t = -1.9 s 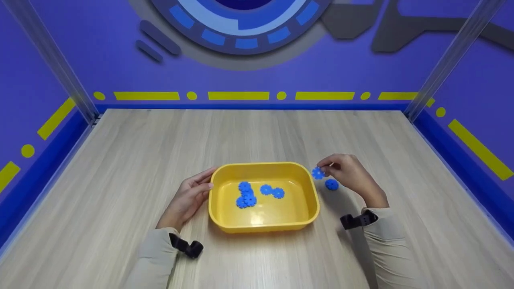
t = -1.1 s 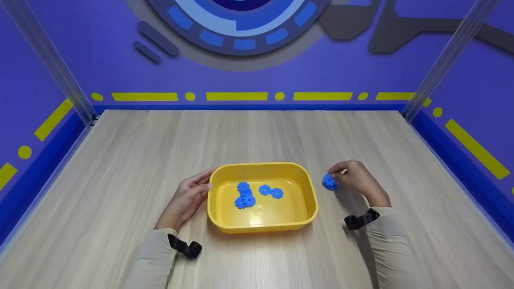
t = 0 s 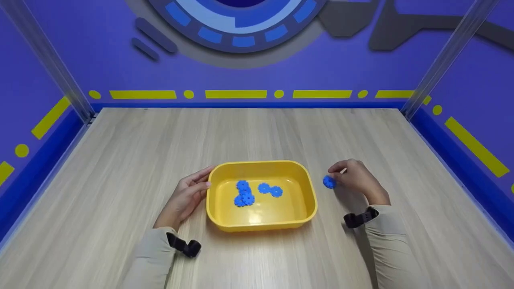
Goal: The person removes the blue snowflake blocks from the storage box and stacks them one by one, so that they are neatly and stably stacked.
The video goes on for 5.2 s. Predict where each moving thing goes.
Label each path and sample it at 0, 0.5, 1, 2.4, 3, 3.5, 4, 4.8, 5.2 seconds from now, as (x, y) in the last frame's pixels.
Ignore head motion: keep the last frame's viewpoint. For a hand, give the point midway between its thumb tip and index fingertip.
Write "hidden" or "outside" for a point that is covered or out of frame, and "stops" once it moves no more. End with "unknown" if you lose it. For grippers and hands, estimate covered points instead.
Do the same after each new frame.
blue snowflake block: (248, 199) (248, 199) (248, 199) (248, 199) (248, 199) (249, 199) (251, 199) (257, 191) (267, 184)
right hand: (333, 177) (327, 170) (311, 167) (253, 193) (248, 201) (251, 203) (253, 200) (260, 189) (268, 183)

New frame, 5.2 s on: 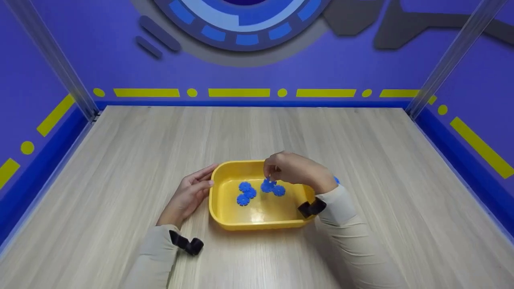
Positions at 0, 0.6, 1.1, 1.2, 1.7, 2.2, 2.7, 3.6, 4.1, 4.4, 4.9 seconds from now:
blue snowflake block: (270, 183) (287, 174) (304, 170) (307, 170) (319, 169) (329, 173) (331, 177) (332, 180) stops
right hand: (271, 182) (291, 172) (310, 170) (313, 170) (324, 169) (334, 172) (337, 176) (338, 179) (337, 173) (331, 170) (315, 165)

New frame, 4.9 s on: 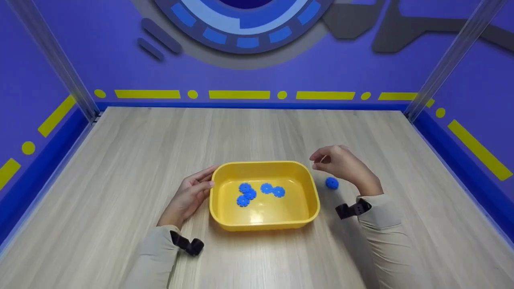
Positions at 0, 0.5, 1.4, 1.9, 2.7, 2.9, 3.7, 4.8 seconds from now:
blue snowflake block: (245, 188) (245, 188) (245, 188) (243, 189) (246, 195) (247, 195) (257, 193) (282, 178)
right hand: (315, 167) (294, 171) (254, 188) (246, 194) (251, 199) (251, 197) (259, 192) (284, 177)

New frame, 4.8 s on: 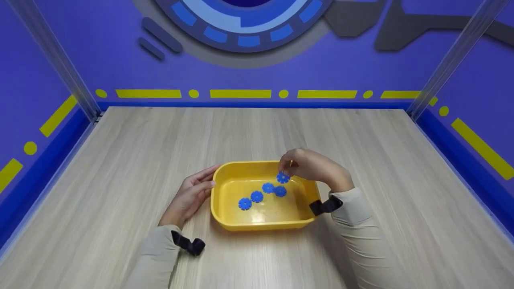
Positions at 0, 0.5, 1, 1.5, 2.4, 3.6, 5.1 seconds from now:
blue snowflake block: (284, 177) (296, 173) (308, 170) (320, 172) (334, 177) (334, 182) (334, 182)
right hand: (286, 176) (300, 172) (312, 171) (324, 171) (339, 177) (339, 176) (294, 170)

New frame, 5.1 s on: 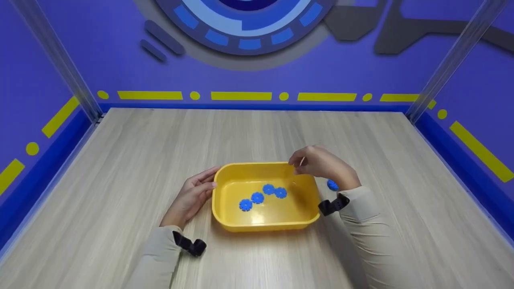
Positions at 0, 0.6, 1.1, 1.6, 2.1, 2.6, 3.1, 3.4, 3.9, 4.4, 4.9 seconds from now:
blue snowflake block: (269, 189) (269, 189) (268, 190) (269, 194) (270, 196) (271, 195) (276, 188) (281, 184) (294, 176) (308, 173) (318, 173)
right hand: (295, 172) (276, 186) (271, 193) (272, 199) (273, 199) (274, 194) (277, 188) (283, 184) (298, 174) (312, 174) (323, 174)

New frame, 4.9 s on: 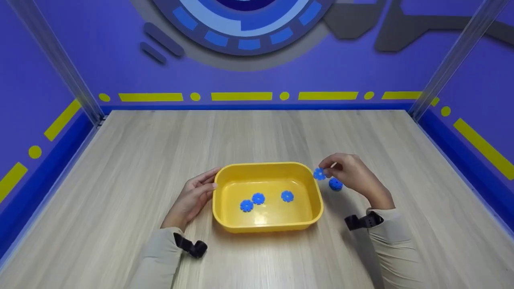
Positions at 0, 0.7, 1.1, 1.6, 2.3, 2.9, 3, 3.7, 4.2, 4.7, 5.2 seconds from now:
blue snowflake block: (320, 173) (331, 177) (335, 180) stops
right hand: (325, 174) (337, 177) (340, 179) (342, 180) (338, 176) (323, 171) (319, 171) (290, 175) (272, 188) (265, 198) (263, 201)

